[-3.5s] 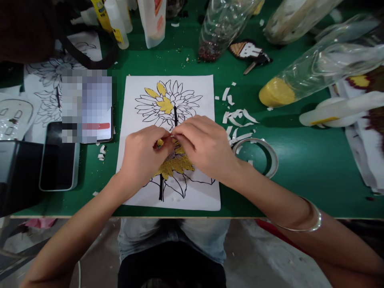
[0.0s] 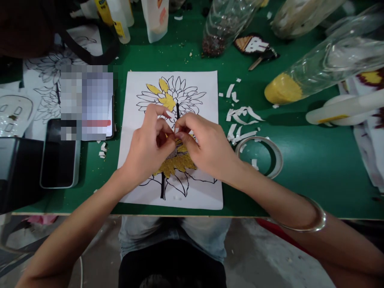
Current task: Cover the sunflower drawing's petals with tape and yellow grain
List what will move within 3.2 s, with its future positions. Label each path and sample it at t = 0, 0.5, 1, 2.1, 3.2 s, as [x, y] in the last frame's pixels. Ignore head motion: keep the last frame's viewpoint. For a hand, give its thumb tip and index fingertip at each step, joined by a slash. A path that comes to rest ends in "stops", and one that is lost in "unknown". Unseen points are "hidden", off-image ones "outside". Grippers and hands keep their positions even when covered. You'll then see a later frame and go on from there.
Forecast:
small white tape strip: [176, 130] [174, 132] [175, 134] [181, 120] [184, 115]
small white tape piece: [169, 114] [152, 111] [151, 113] [161, 114] hidden
left hand: [170, 141]/[170, 120] [170, 137]/[154, 119] [171, 139]/[158, 126] [167, 130]/[164, 119] [174, 129]/[174, 135]
right hand: [185, 134]/[180, 139] [185, 132]/[181, 142] [182, 133]/[179, 142] [179, 124]/[184, 126] [184, 124]/[187, 121]

